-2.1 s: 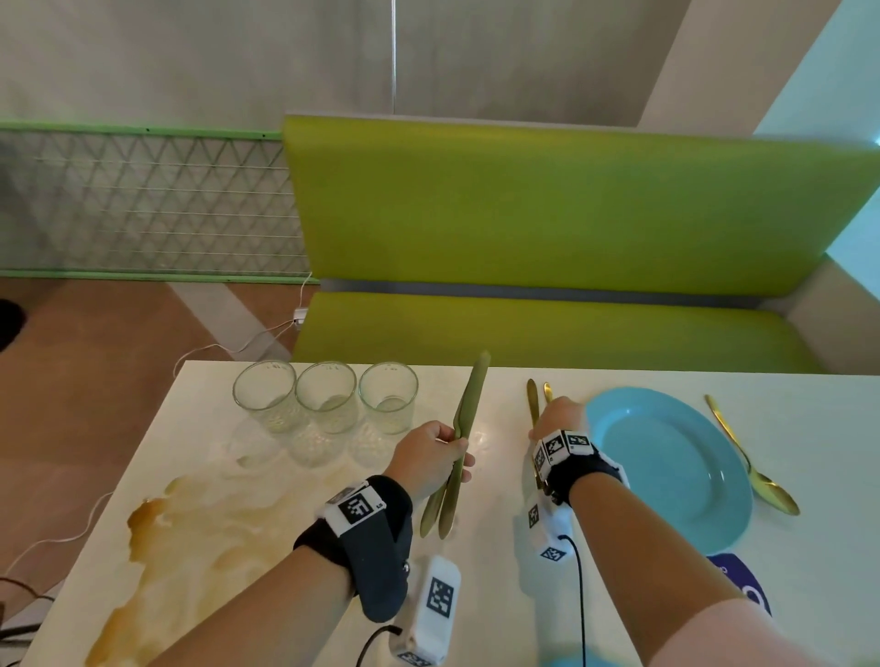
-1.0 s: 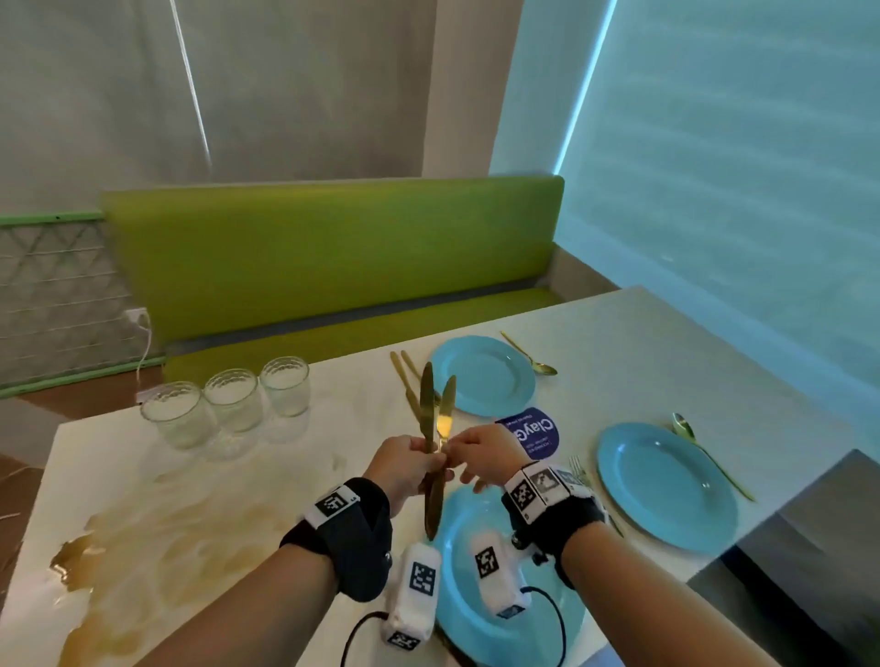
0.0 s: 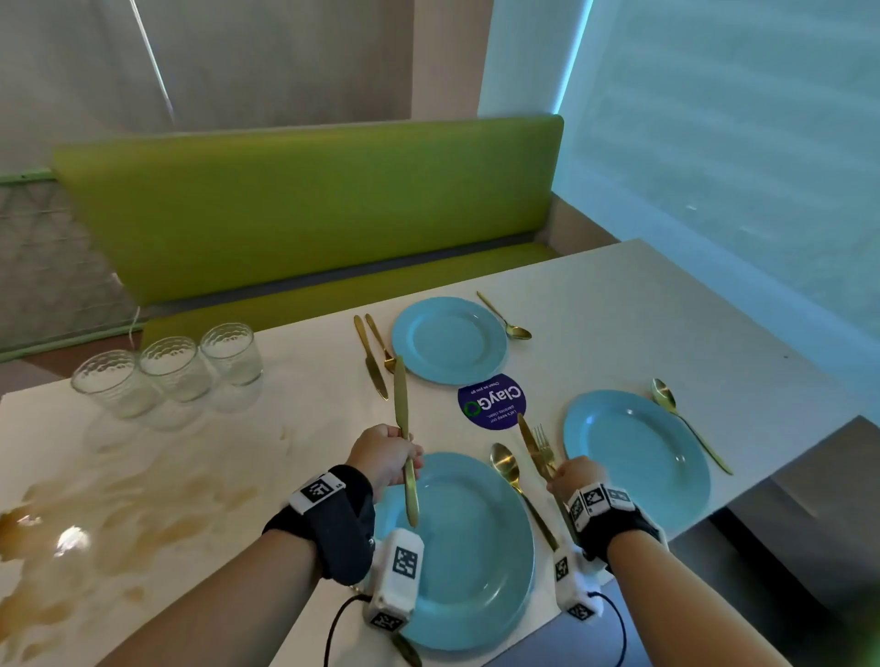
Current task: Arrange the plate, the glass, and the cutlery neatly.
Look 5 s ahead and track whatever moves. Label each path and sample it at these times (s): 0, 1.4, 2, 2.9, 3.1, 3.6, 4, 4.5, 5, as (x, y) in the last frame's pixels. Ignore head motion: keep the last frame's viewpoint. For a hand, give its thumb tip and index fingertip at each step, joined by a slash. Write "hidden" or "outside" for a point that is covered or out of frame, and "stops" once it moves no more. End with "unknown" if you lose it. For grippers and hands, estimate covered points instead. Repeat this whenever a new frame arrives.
gold knife: (406, 441) (373, 477) (367, 555) (389, 558) (389, 558) (397, 557) (400, 553) (403, 548) (416, 560)
gold fork: (403, 645) (403, 645) (353, 606) (342, 611) (341, 611) (342, 610) (345, 609) (338, 612) (344, 638)
left hand: (413, 450)/(413, 441) (331, 541)/(335, 527) (275, 649)/(272, 643) (317, 625)/(313, 624) (327, 625)/(316, 620) (335, 613)/(326, 608) (339, 612)/(331, 609) (331, 603)/(317, 610) (207, 471)/(180, 475)
right hand: (547, 472)/(555, 474) (400, 559)/(405, 549) (353, 616)/(359, 603) (354, 586)/(362, 582) (351, 586)/(358, 587) (355, 581)/(359, 590) (354, 580)/(362, 585) (336, 572)/(356, 579) (256, 448)/(305, 442)

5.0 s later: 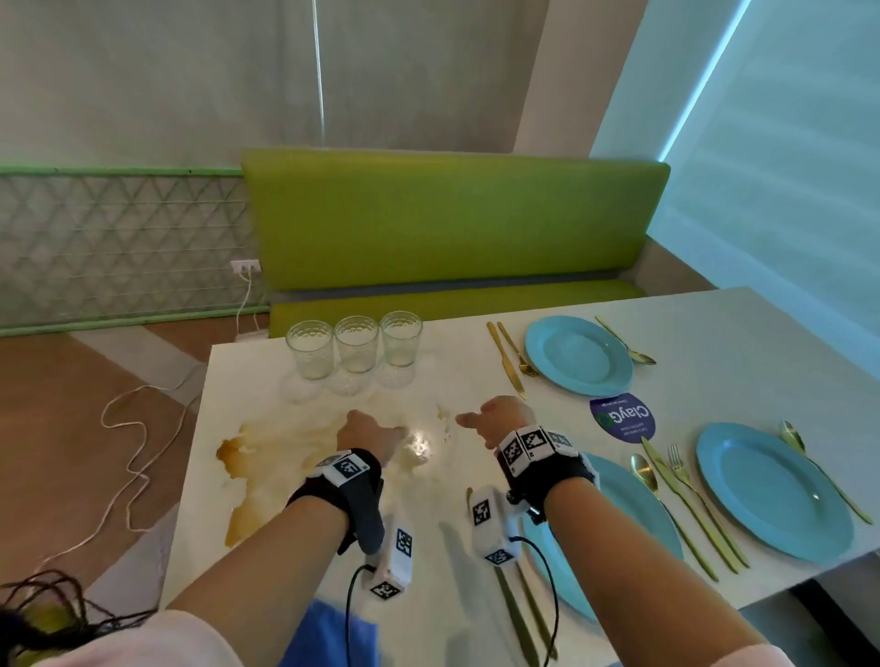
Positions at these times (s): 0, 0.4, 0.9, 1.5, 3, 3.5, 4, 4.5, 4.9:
clear textured glass: (400, 338) (400, 338) (402, 335) (456, 339) (734, 390) (719, 387) (727, 391) stops
clear textured glass: (356, 344) (356, 344) (361, 341) (400, 355) (609, 369) (615, 383) (626, 393) (635, 400) (637, 401)
left hand: (412, 427)/(378, 429) (378, 351)/(330, 317) (371, 358)/(333, 302) (421, 371)/(364, 338) (630, 397)/(589, 359) (635, 407)/(600, 373) (646, 418)/(609, 382) (657, 428)/(614, 387) (614, 404)/(569, 370)
right hand: (454, 414)/(482, 419) (399, 355)/(438, 336) (390, 360)/(411, 327) (442, 357)/(465, 336) (706, 400)/(742, 391) (696, 393)/(728, 389) (704, 403)/(755, 393) (718, 422)/(776, 399) (720, 411)/(765, 382)

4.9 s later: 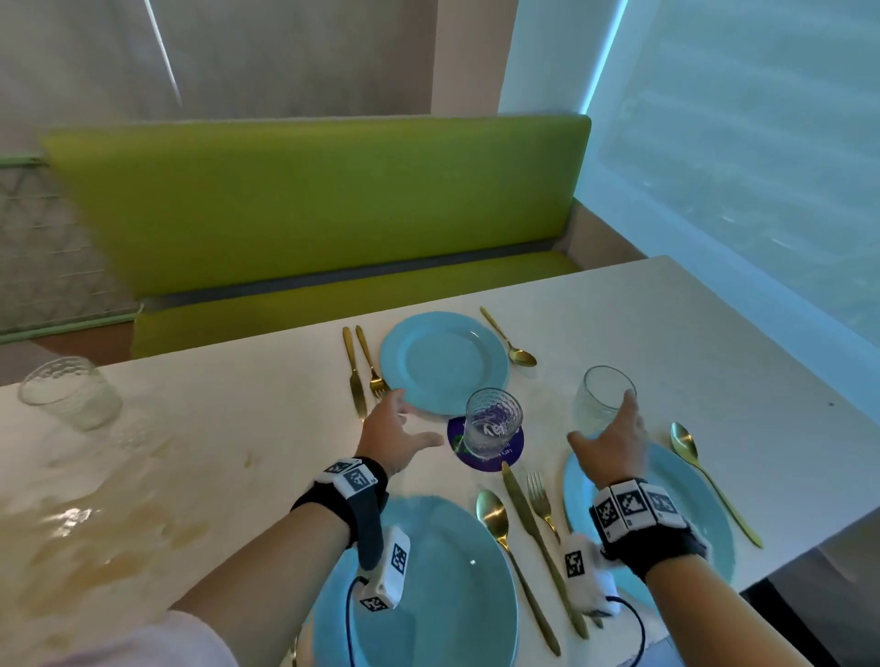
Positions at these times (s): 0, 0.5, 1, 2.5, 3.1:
clear textured glass: (73, 393) (73, 393) (86, 391) (386, 448) (380, 453)
left hand: (447, 437)/(405, 392) (120, 458)/(68, 467) (96, 403)/(36, 389) (237, 468)/(230, 442) (266, 479)/(257, 455)
right hand: (575, 435)/(631, 394) (270, 474)/(285, 447) (223, 498)/(244, 478) (348, 478)/(398, 441) (341, 496)/(413, 445)

